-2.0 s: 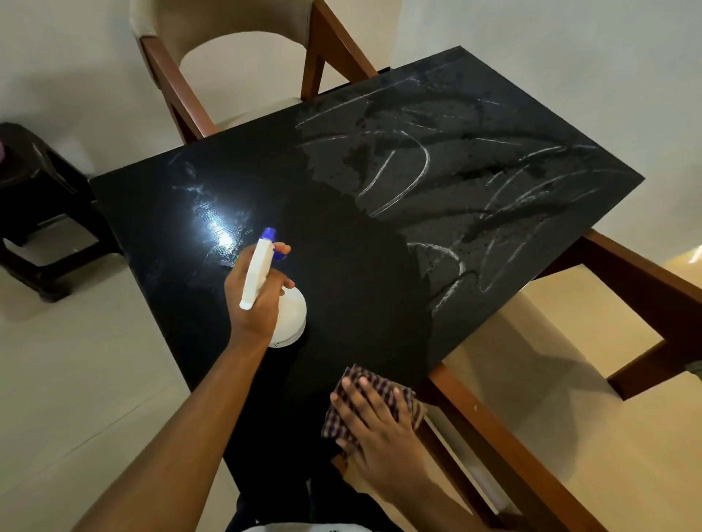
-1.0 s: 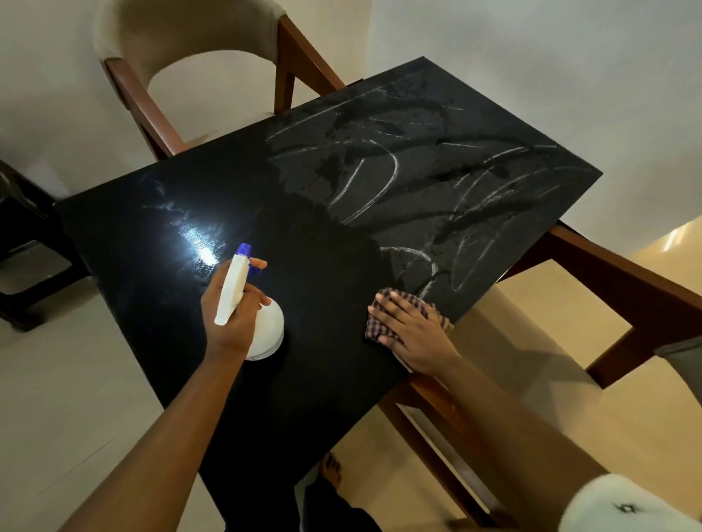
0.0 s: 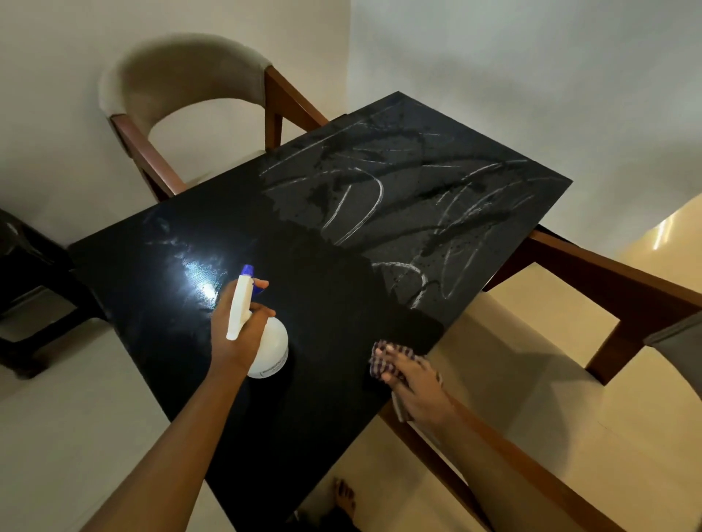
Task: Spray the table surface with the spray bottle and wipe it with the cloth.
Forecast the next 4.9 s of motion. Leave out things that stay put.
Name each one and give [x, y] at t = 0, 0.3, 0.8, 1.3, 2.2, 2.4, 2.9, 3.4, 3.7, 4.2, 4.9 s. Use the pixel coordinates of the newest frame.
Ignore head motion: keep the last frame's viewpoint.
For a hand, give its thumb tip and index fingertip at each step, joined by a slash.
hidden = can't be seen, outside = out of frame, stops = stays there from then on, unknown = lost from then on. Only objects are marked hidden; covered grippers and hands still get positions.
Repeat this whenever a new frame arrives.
white spray bottle with blue nozzle: [258, 327] [273, 332] [333, 374] [337, 314] [310, 269] [313, 264] [311, 261] [301, 263] [266, 248] [240, 241] [244, 223]
checkered cloth: [399, 370] [437, 391] [532, 312] [427, 307] [408, 278] [359, 246] [436, 299] [337, 221] [354, 244] [347, 237] [324, 231]
left hand: [266, 307]/[260, 282] [293, 306]/[303, 283] [372, 321]/[367, 319] [350, 290]/[361, 277] [307, 260]/[304, 225] [309, 254]/[311, 217] [308, 248]/[312, 217] [300, 252]/[299, 223] [264, 233]/[265, 204] [241, 222]/[235, 199] [245, 206]/[242, 183]
right hand: [387, 370]/[379, 348] [457, 374]/[439, 366] [553, 290]/[536, 291] [403, 309]/[395, 295] [390, 295]/[382, 269] [340, 256]/[338, 233] [421, 316]/[414, 290] [317, 230]/[316, 210] [335, 255]/[331, 233] [329, 247]/[326, 222] [307, 244]/[301, 224]

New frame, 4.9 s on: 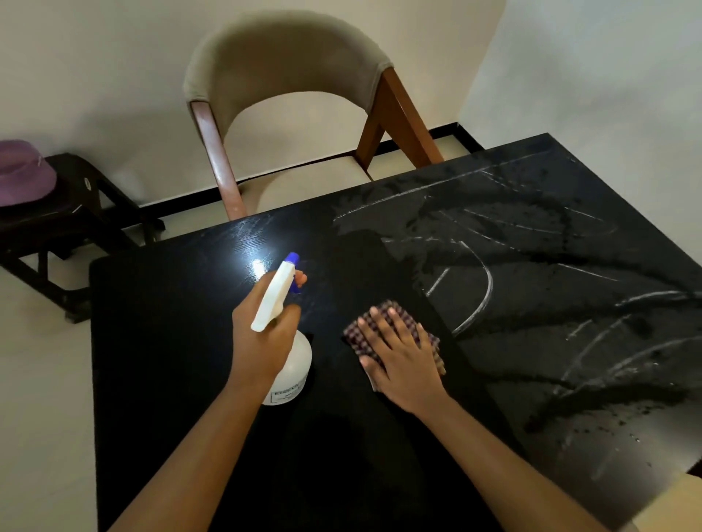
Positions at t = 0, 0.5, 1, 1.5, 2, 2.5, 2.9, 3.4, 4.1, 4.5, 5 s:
white spray bottle with blue nozzle: [282, 338] [281, 339] [282, 326] [288, 277] [281, 233] [281, 231] [283, 232] [281, 234] [288, 237] [315, 299] [341, 454]
checkered cloth: [393, 341] [374, 254] [414, 326] [388, 283] [352, 215] [344, 204] [372, 230] [374, 225] [430, 316] [482, 410] [494, 432]
left hand: [292, 306]/[297, 275] [292, 305]/[292, 270] [303, 271]/[315, 261] [300, 228]/[302, 213] [286, 204]/[278, 181] [286, 207]/[277, 182] [286, 206]/[279, 186] [288, 206]/[269, 192] [301, 221]/[281, 194] [328, 272]/[330, 240] [364, 412]/[377, 375]
right hand: [364, 354]/[364, 318] [349, 259]/[354, 234] [386, 331]/[391, 297] [360, 283]/[368, 254] [327, 216]/[334, 193] [320, 205]/[327, 184] [347, 233]/[356, 207] [348, 228]/[360, 203] [401, 322]/[412, 287] [449, 419]/[460, 376] [456, 435]/[472, 389]

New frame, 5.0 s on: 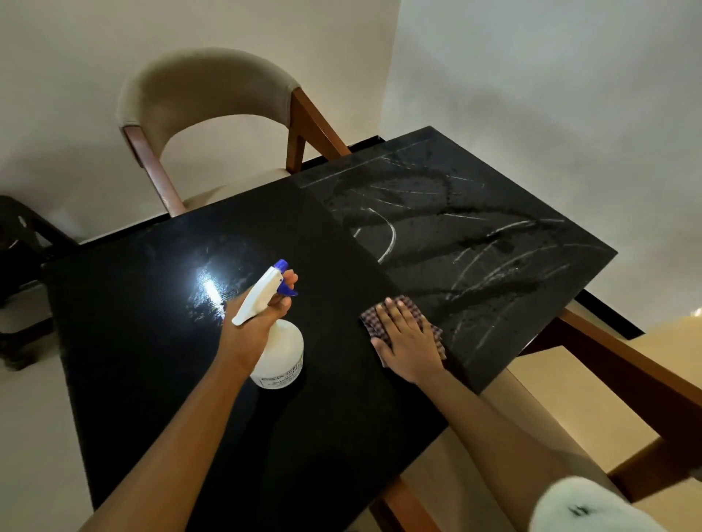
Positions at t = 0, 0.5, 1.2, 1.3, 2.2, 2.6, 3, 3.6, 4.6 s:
white spray bottle with blue nozzle: [272, 331] [324, 385] [217, 501] [192, 525] outside outside outside outside [651, 389]
checkered cloth: [401, 329] [453, 390] [381, 414] [351, 454] outside outside outside outside [563, 236]
left hand: [285, 302]/[290, 272] [330, 339]/[337, 324] [218, 438]/[219, 410] [199, 457]/[202, 429] outside outside outside outside [601, 349]/[600, 342]
right hand: [374, 337]/[383, 304] [437, 401]/[432, 368] [369, 429]/[365, 384] [344, 466]/[333, 420] outside outside outside outside [568, 225]/[547, 232]

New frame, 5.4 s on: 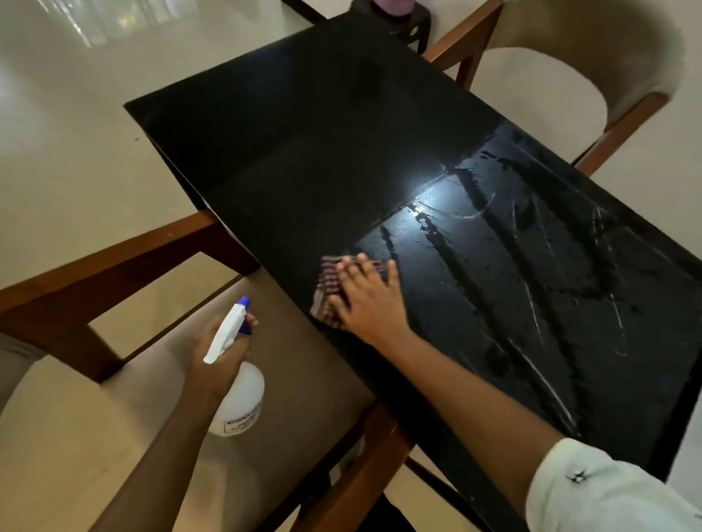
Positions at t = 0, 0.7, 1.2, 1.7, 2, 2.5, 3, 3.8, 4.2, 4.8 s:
white spray bottle with blue nozzle: [233, 374] [255, 371] [261, 372] [266, 356] [287, 337] [293, 333] [288, 334] [192, 382] [226, 426] [237, 430]
checkered cloth: [349, 289] [375, 292] [332, 316] [445, 281] [361, 268] [415, 256] [460, 254] [373, 373] [333, 428] [317, 414]
left hand: [247, 338]/[247, 318] [278, 329]/[271, 315] [275, 332]/[274, 314] [279, 326]/[268, 302] [305, 312]/[330, 286] [311, 303]/[316, 283] [294, 306]/[280, 289] [197, 348]/[179, 324] [232, 402]/[224, 385] [242, 405]/[231, 383]
right hand: [336, 292]/[343, 263] [349, 302]/[362, 269] [294, 342]/[307, 297] [410, 269]/[444, 248] [335, 280]/[347, 241] [387, 255]/[408, 226] [435, 252]/[452, 226] [274, 397]/[264, 394] [321, 422]/[332, 388] [298, 412]/[312, 407]

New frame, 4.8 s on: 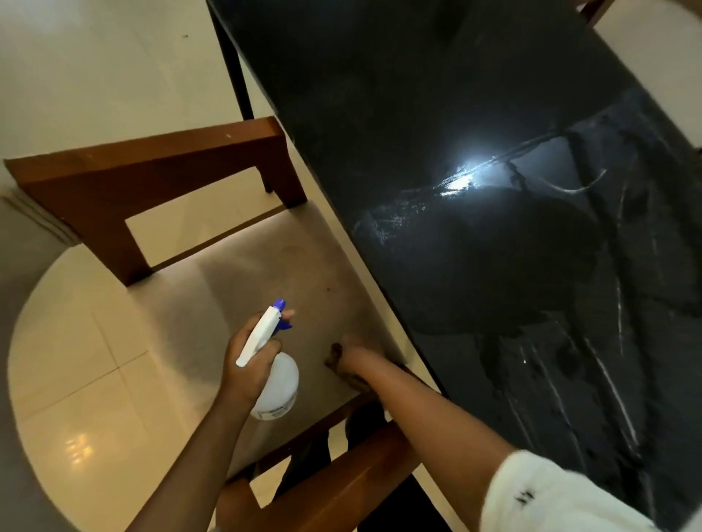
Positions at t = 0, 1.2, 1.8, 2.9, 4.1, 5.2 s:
white spray bottle with blue nozzle: [270, 365] [431, 202] [453, 140] [484, 140] [567, 92] [583, 80]
checkered cloth: [347, 366] [533, 251] [594, 201] [554, 171] [570, 137] [686, 164]
left hand: [279, 342]/[269, 316] [493, 162]/[508, 151] [459, 108]/[513, 60] [501, 113]/[512, 71] [590, 61]/[616, 31] [604, 57]/[657, 10]
right hand: [328, 360]/[342, 358] [484, 267]/[505, 223] [569, 183]/[595, 168] [527, 171]/[545, 143] [553, 136]/[564, 112] [662, 145]/[692, 136]

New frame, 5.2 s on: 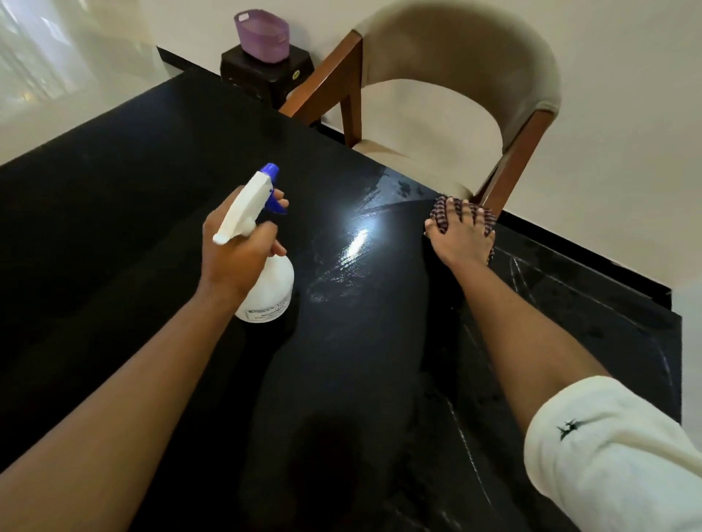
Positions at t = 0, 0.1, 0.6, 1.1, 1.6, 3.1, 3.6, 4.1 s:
white spray bottle with blue nozzle: [259, 257] [267, 251] [299, 213] [297, 203] [297, 202] [157, 408] outside outside
checkered cloth: [461, 227] [461, 226] [442, 224] [421, 192] [438, 194] [313, 382] outside outside
left hand: [274, 221]/[277, 179] [297, 206]/[303, 170] [337, 162]/[331, 133] [306, 175]/[298, 140] [306, 175]/[293, 140] [148, 344]/[154, 301] unknown
right hand: [430, 221]/[452, 200] [430, 222]/[452, 200] [411, 218]/[432, 197] [395, 184]/[412, 167] [413, 186]/[432, 177] [280, 410]/[278, 365] outside outside

